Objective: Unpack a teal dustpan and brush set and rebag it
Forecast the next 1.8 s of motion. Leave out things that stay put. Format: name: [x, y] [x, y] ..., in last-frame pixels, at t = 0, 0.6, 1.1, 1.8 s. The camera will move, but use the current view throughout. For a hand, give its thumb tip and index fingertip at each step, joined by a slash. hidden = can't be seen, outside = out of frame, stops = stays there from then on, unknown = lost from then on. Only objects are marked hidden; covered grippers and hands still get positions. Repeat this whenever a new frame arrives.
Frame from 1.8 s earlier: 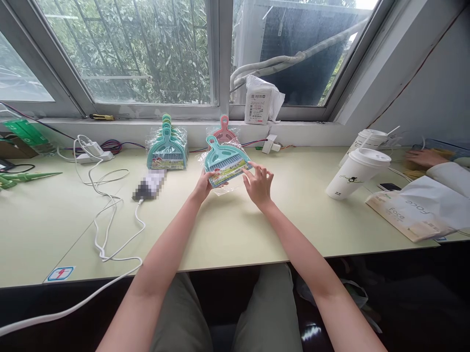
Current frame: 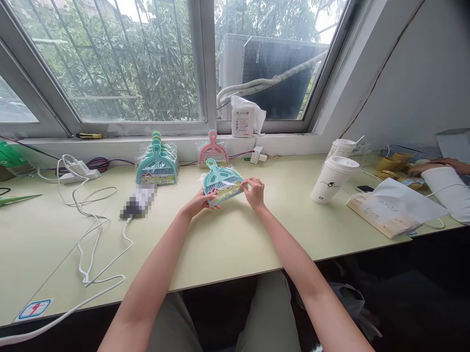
left hand: [218, 198]/[217, 188] [218, 190]/[208, 177] [218, 191]/[219, 191] [211, 190]/[209, 184]

